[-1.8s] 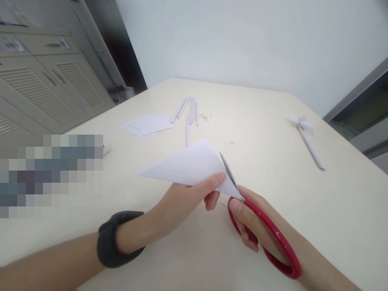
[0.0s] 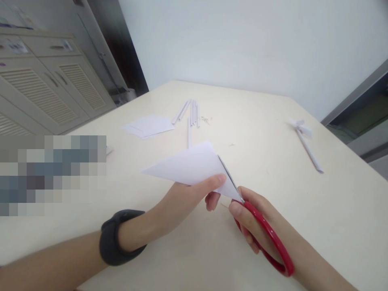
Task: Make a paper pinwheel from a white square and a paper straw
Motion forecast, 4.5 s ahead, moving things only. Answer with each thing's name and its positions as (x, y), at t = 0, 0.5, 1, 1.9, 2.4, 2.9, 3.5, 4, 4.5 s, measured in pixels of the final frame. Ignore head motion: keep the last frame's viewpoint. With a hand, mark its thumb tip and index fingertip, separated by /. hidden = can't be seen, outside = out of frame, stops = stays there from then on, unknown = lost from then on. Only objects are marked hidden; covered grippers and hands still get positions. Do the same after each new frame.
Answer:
folded white paper triangle: (198, 167) (197, 168) (215, 189) (213, 185) (214, 190) (213, 185) (208, 175) (205, 172) (208, 175)
red-handled scissors: (246, 206) (246, 198) (249, 183) (247, 187) (256, 188) (253, 194) (248, 197) (241, 204) (242, 203)
left hand: (221, 174)/(204, 205) (223, 176)/(205, 207) (238, 210)/(236, 224) (236, 205)/(230, 221) (233, 211)/(231, 220) (231, 183)/(229, 181) (222, 171)/(220, 171) (217, 168)/(213, 168) (219, 171)/(218, 176)
right hand: (228, 204)/(244, 222) (232, 195)/(246, 213) (243, 183)/(251, 207) (234, 192)/(244, 209) (238, 199)/(246, 208) (237, 200)/(246, 209) (236, 197)/(244, 219) (228, 205)/(237, 228) (229, 201)/(229, 225)

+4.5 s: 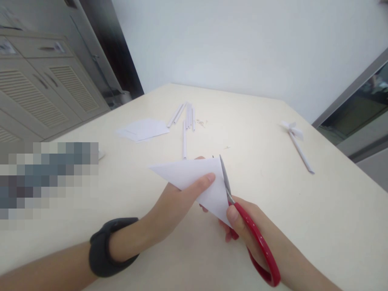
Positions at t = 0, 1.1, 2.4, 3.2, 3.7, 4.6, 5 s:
left hand: (213, 175)/(212, 180) (210, 176)/(200, 201) (212, 175)/(200, 202) (211, 175)/(199, 203) (212, 175)/(200, 203) (213, 175)/(202, 204) (213, 175)/(203, 201)
right hand: (223, 206)/(223, 230) (229, 201)/(231, 239) (226, 203)/(233, 236) (226, 201)/(230, 236) (226, 202)/(226, 234) (228, 203)/(230, 234) (229, 201)/(222, 231)

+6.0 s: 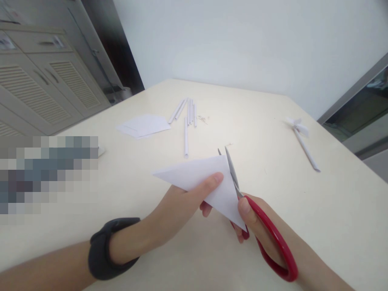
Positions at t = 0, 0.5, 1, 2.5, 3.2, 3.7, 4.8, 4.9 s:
folded white paper triangle: (208, 179) (208, 179) (209, 181) (208, 181) (217, 198) (219, 196) (211, 202) (209, 214)
red-handled scissors: (243, 198) (243, 199) (244, 200) (244, 201) (254, 180) (262, 180) (256, 174) (262, 168)
left hand: (218, 176)/(206, 203) (219, 177)/(204, 205) (220, 178)/(204, 211) (219, 179)/(203, 213) (231, 190)/(234, 195) (217, 159)/(223, 171) (225, 168)/(228, 174) (228, 183)/(231, 171)
right hand: (236, 199)/(235, 233) (234, 202)/(243, 238) (235, 199)/(221, 227) (231, 200)/(233, 238) (233, 192)/(243, 201) (239, 191)/(248, 201) (236, 191)/(243, 194) (243, 181)/(246, 186)

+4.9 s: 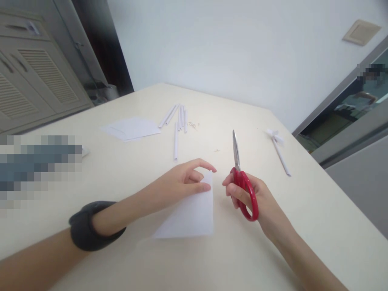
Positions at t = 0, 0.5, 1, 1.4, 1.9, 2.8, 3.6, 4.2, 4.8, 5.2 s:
folded white paper triangle: (194, 214) (202, 205) (198, 208) (200, 223) (200, 216) (200, 226) (203, 185) (198, 183) (192, 177) (192, 172)
red-handled scissors: (240, 173) (245, 175) (236, 178) (223, 191) (238, 187) (231, 185) (262, 174) (230, 194) stops
left hand: (213, 186)/(216, 176) (214, 192)/(210, 195) (209, 193)/(204, 201) (207, 205)/(208, 214) (209, 202)/(203, 212) (215, 210)/(208, 218) (213, 186)/(211, 173) (206, 172)/(207, 171) (201, 170)/(202, 160) (205, 170)/(203, 155)
right hand: (225, 184)/(227, 189) (231, 184)/(234, 191) (223, 193)/(225, 196) (216, 207)/(220, 208) (234, 202)/(240, 208) (224, 204)/(227, 204) (265, 173)/(245, 194) (223, 200)/(226, 219) (223, 204)/(232, 218) (221, 201)/(222, 218)

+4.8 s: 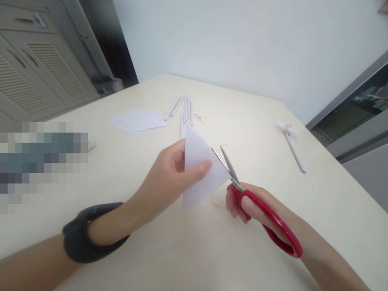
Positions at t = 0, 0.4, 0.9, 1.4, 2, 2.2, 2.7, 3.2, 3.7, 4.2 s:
left hand: (212, 163)/(212, 153) (216, 164)/(213, 147) (215, 164)/(213, 147) (215, 166)/(214, 148) (213, 166)/(213, 148) (213, 167)/(214, 147) (213, 166)/(215, 147) (213, 166)/(216, 148) (216, 166)/(218, 149) (211, 153)/(218, 148)
right hand: (237, 203)/(246, 218) (235, 198)/(234, 216) (237, 195)/(242, 216) (234, 196)/(239, 214) (232, 199)/(239, 215) (233, 197)/(240, 214) (233, 194)/(243, 215) (232, 195)/(244, 216) (232, 195)/(245, 218) (230, 201)/(250, 216)

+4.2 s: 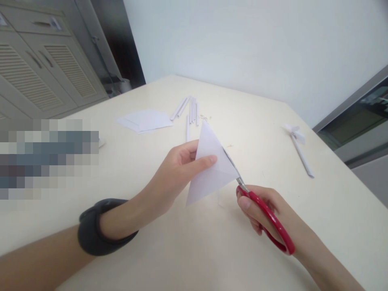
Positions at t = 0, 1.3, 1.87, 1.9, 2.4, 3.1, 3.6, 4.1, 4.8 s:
folded white paper triangle: (210, 167) (215, 180) (215, 181) (215, 181) (215, 182) (216, 182) (213, 187) stops
left hand: (217, 154)/(224, 149) (226, 172)/(230, 168) (223, 172)/(230, 169) (223, 173)/(229, 170) (222, 173)/(232, 166) (221, 172)/(231, 162) (222, 166)/(227, 164) stops
right hand: (235, 203)/(255, 218) (232, 196)/(246, 218) (230, 198)/(248, 219) (230, 198)/(248, 220) (233, 196)/(249, 222) (234, 195)/(252, 228) (230, 201)/(252, 224) (233, 199)/(252, 227) (232, 197)/(252, 229)

